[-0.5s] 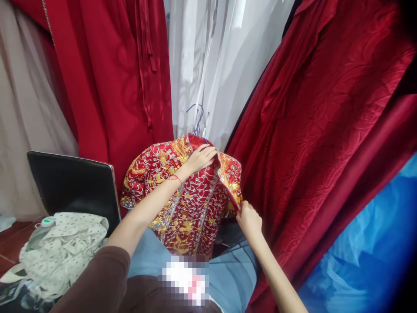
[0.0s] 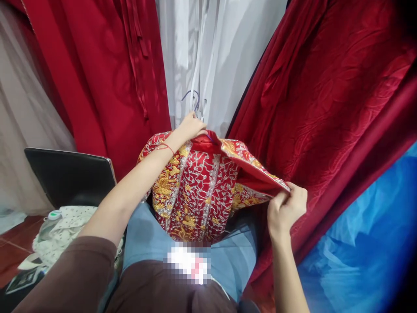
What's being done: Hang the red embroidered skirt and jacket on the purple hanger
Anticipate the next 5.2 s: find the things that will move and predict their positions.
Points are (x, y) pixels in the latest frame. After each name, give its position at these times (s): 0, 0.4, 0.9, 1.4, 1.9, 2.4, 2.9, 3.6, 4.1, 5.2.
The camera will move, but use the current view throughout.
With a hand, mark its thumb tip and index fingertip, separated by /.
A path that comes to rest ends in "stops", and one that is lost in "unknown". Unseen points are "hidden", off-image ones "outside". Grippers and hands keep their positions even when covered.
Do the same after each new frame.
red embroidered jacket: (205, 165) (193, 171) (189, 172) (188, 175) (187, 171) (185, 175) (187, 167) (182, 173) (186, 179) (186, 173)
red embroidered skirt: (194, 196) (193, 199) (188, 202) (184, 209) (184, 194) (175, 200) (181, 192) (179, 198) (184, 214) (182, 219)
left hand: (207, 130)/(202, 131) (207, 129)/(204, 131) (206, 130)/(203, 130) (199, 137)/(203, 125) (159, 140)/(158, 144) (143, 122)/(146, 136) (146, 118)/(150, 128) (172, 134)/(168, 148) (186, 148)/(181, 149) (141, 147)/(141, 151)
right hand: (279, 190)/(274, 183) (246, 212)/(248, 213) (211, 192)/(214, 194) (198, 174)/(203, 175) (215, 130)/(213, 138) (211, 118)/(208, 127) (221, 124)/(221, 132) (207, 129)/(208, 138) (197, 141)/(200, 144) (229, 152)/(231, 147)

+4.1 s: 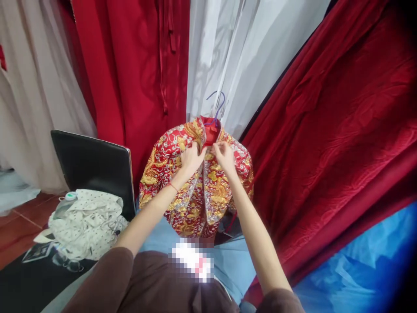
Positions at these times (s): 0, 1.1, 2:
red embroidered jacket: (199, 177) (199, 171) (196, 168)
left hand: (203, 146)/(197, 147) (158, 140)/(157, 144) (150, 135)/(152, 140)
right hand: (216, 141)/(217, 144) (246, 155)/(248, 151) (176, 222)/(177, 223)

